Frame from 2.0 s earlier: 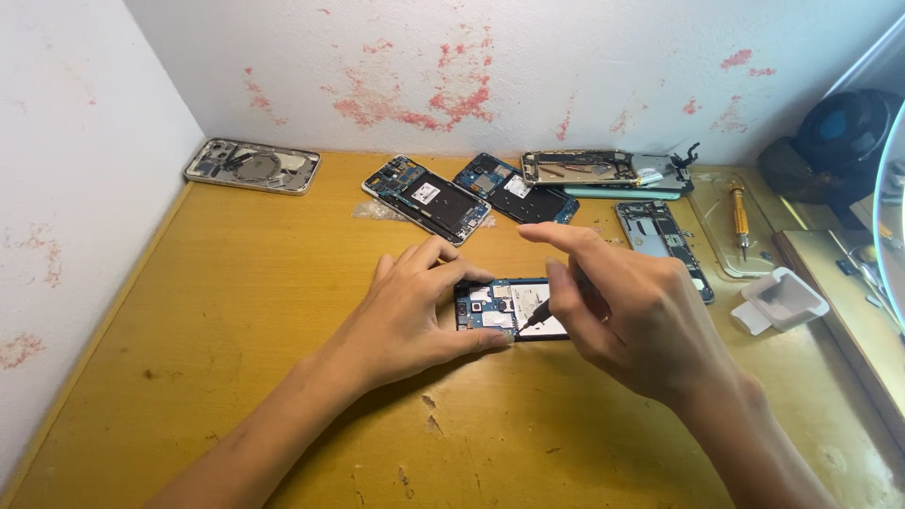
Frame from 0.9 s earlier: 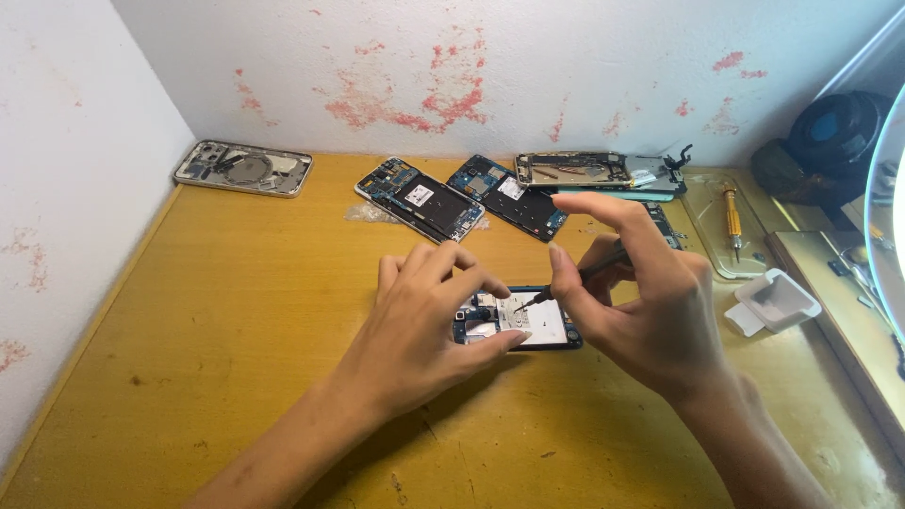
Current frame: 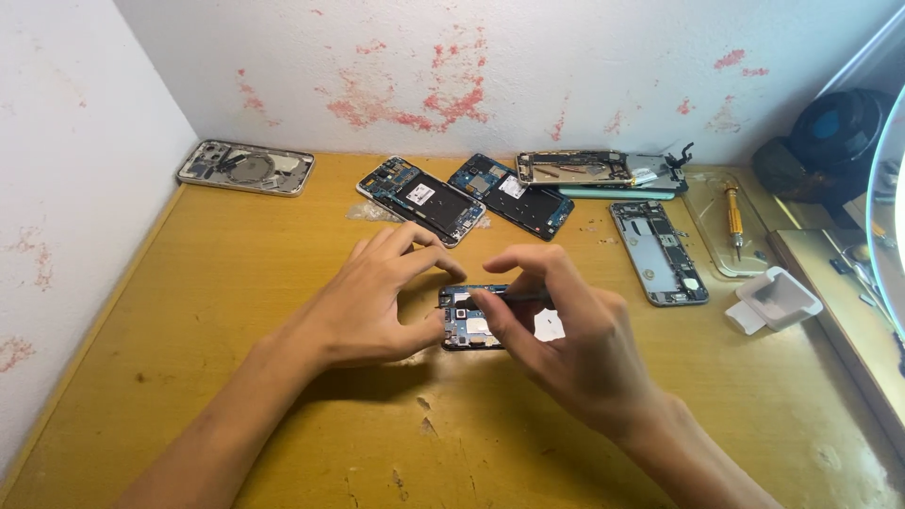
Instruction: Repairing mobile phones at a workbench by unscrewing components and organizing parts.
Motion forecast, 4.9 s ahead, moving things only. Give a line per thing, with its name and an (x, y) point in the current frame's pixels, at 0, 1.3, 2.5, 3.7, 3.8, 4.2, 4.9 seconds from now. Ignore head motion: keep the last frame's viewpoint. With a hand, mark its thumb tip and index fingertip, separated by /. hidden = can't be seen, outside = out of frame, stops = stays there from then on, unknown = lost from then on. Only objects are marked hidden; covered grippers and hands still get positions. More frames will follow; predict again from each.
black precision screwdriver: (506, 297) (495, 309) (472, 315) (479, 312) (477, 314) (487, 307) (544, 271)
left hand: (445, 334)/(453, 275) (460, 308)/(458, 273) (457, 308)/(456, 280) (461, 310)/(447, 292) stops
right hand: (488, 298)/(502, 259) (473, 297)/(462, 267) (471, 292)/(454, 244) (485, 300)/(467, 241) (486, 290)/(469, 243) (493, 291)/(471, 245) (552, 228)/(552, 188)

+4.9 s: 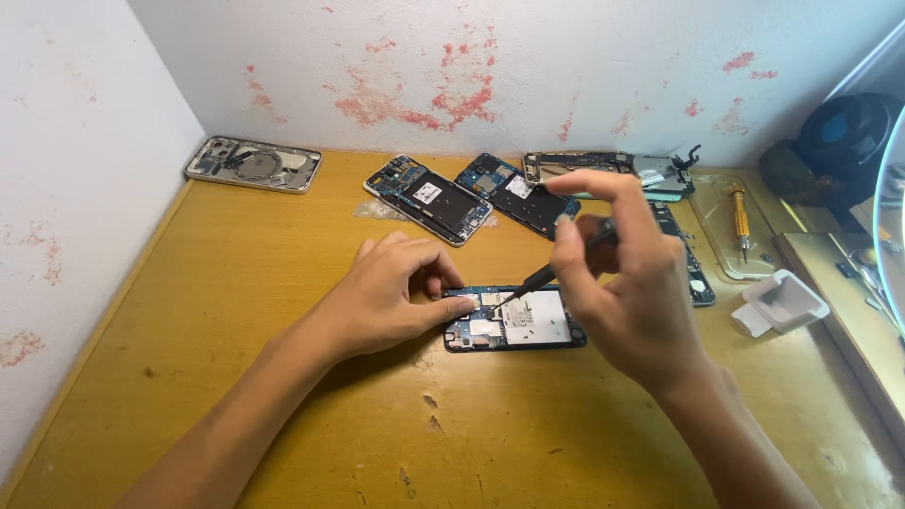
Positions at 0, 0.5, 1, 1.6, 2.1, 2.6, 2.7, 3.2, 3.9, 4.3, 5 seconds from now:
black precision screwdriver: (552, 270) (575, 261) (552, 275) (507, 291) (479, 300) (484, 289) (488, 297) (491, 292) (503, 287) (504, 288) (509, 281)
left hand: (468, 312)/(452, 296) (524, 317)/(512, 307) (478, 358)/(472, 283) (483, 360)/(476, 290) (480, 359)/(473, 287) (478, 356)/(471, 296) (482, 358)/(471, 294) stops
right hand: (560, 227)/(561, 187) (595, 210)/(595, 171) (555, 232)/(561, 196) (500, 264)/(505, 226) (460, 256)/(458, 225) (469, 274)/(455, 230) (494, 269)/(470, 222) (500, 265)/(481, 215) (510, 267)/(489, 211) (513, 256)/(495, 206) (487, 282)/(492, 210)

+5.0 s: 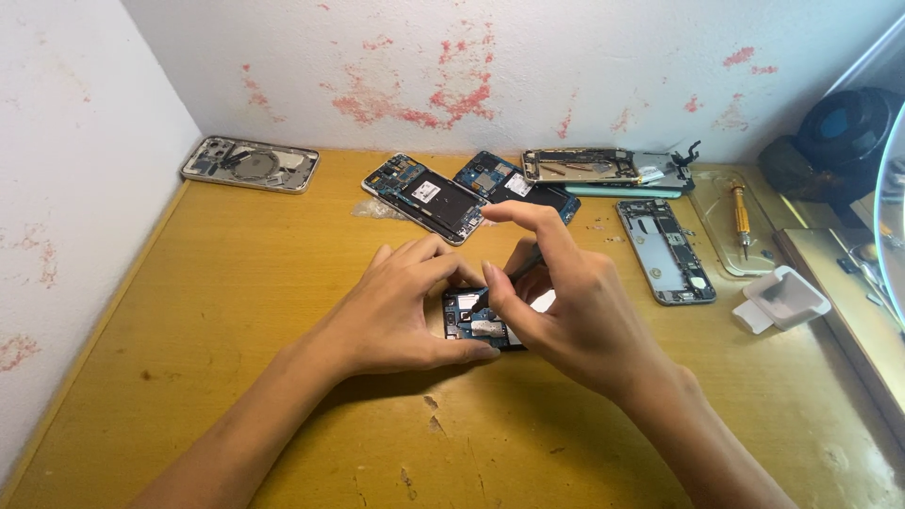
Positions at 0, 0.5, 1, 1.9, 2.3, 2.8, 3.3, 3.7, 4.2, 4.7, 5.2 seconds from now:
black precision screwdriver: (509, 280) (530, 268) (525, 274) (511, 284) (505, 290) (496, 296) (525, 278) (542, 265) (575, 250) stops
left hand: (482, 359)/(476, 289) (465, 336)/(449, 321) (465, 322)/(446, 312) (457, 354)/(444, 320) (459, 355)/(444, 322) (458, 355)/(441, 326) (463, 347)/(447, 319) (460, 328)/(447, 319) (483, 315)/(469, 308) (448, 333)/(443, 320) (451, 329)/(443, 318)
right hand: (488, 281)/(492, 208) (521, 251)/(535, 190) (513, 258)/(527, 196) (491, 277)/(503, 214) (490, 277)/(484, 226) (497, 267)/(479, 220) (532, 240)/(518, 206) (558, 223)/(547, 190) (595, 207)/(586, 174) stops

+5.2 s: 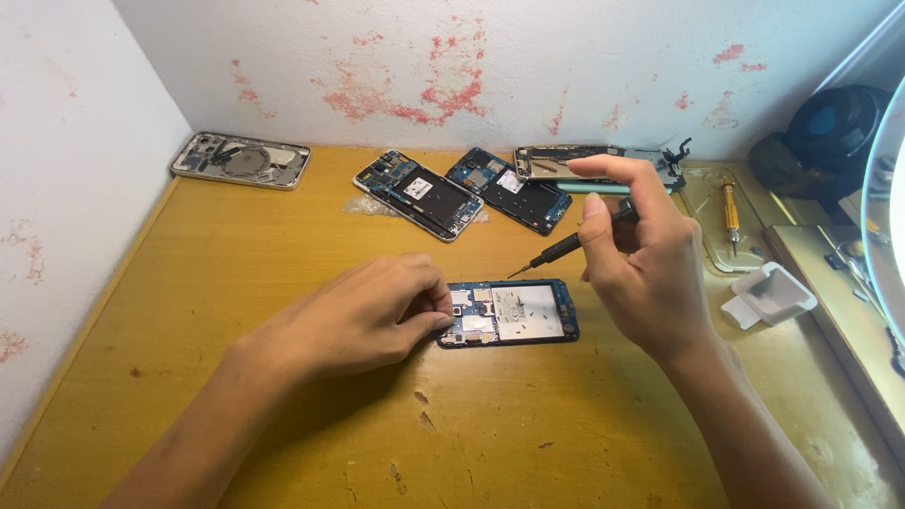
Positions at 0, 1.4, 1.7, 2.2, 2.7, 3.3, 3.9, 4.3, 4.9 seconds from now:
black precision screwdriver: (568, 243) (515, 279) (510, 281) (509, 279) (467, 270) (489, 265) (498, 259) (501, 258) (504, 255)
left hand: (443, 325)/(436, 314) (451, 281)/(444, 275) (455, 291)/(447, 280) (456, 292)/(446, 278) (455, 289)/(439, 280) (455, 288)/(443, 280) (455, 287)/(443, 280) (455, 288)/(448, 279) (451, 276)/(443, 272)
right hand: (587, 202)/(578, 171) (523, 242)/(515, 203) (518, 247)/(511, 206) (518, 242)/(506, 206) (467, 235)/(451, 172) (495, 235)/(476, 190) (512, 229)/(490, 187) stops

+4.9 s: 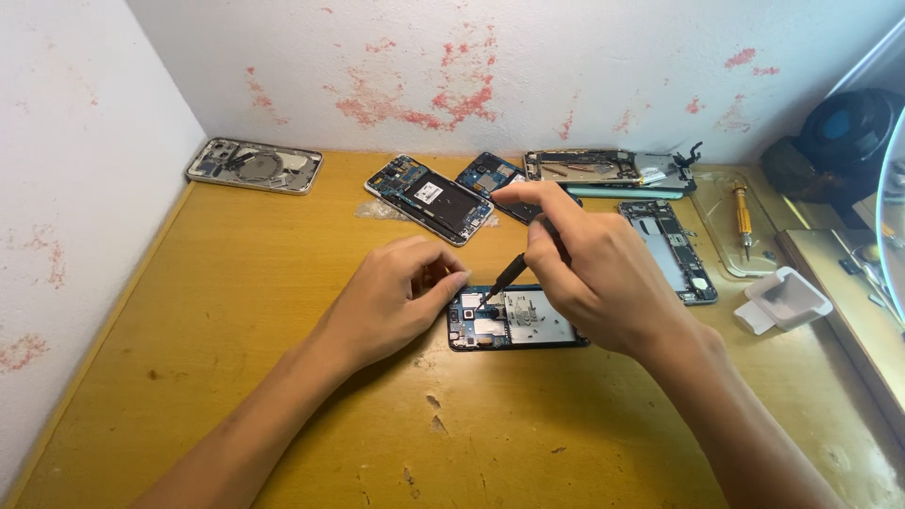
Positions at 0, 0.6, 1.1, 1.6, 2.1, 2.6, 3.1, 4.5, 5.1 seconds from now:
black precision screwdriver: (519, 262) (535, 253) (527, 257) (526, 257) (549, 249) (552, 251) (559, 248) stops
left hand: (465, 282)/(456, 278) (473, 308)/(466, 294) (469, 297)/(463, 291) (468, 309)/(463, 296) (502, 309)/(491, 299) (474, 308)/(466, 298) (483, 317)/(475, 308) (486, 317)/(479, 307) (486, 325)/(479, 309)
right hand: (531, 229)/(507, 196) (543, 204)/(520, 179) (536, 211)/(514, 182) (535, 211)/(511, 183) (558, 193)/(533, 167) (559, 197)/(538, 169) (572, 191)/(550, 162) stops

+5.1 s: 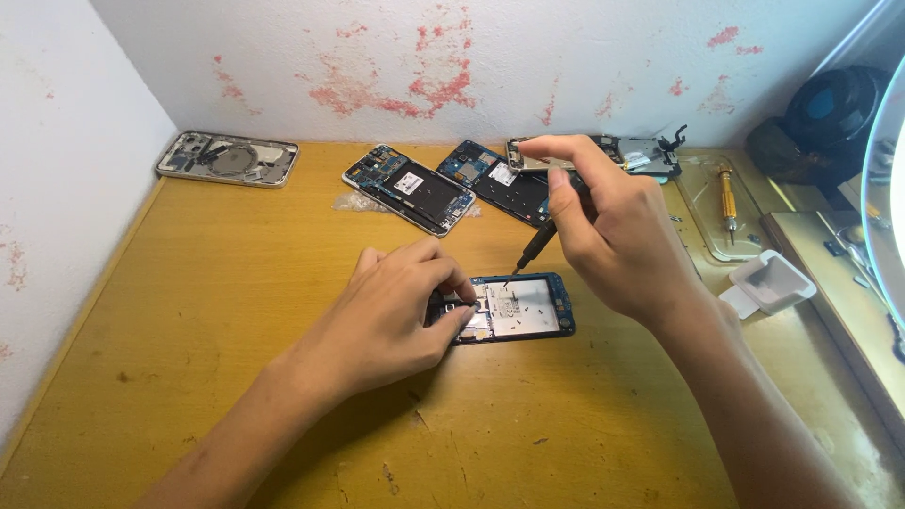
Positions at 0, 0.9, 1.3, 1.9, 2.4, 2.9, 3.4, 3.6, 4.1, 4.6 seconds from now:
black precision screwdriver: (546, 233) (547, 234) (559, 227) (522, 236) (521, 237) (494, 241) (497, 248) (502, 244) (511, 243) (511, 243)
left hand: (469, 318)/(462, 302) (485, 334)/(472, 320) (501, 327)/(487, 315) (463, 353)/(445, 282) (464, 353)/(449, 288) (464, 351)/(454, 284) (465, 354)/(455, 285) (465, 353)/(454, 284) (466, 354)/(456, 286) (465, 352)/(462, 285)
right hand: (554, 177)/(531, 150) (555, 180)/(533, 152) (565, 172)/(542, 146) (527, 186)/(511, 160) (526, 189)/(508, 165) (494, 205)/(477, 148) (504, 216)/(487, 149) (508, 208)/(489, 156) (519, 206)/(502, 161) (516, 200)/(498, 168)

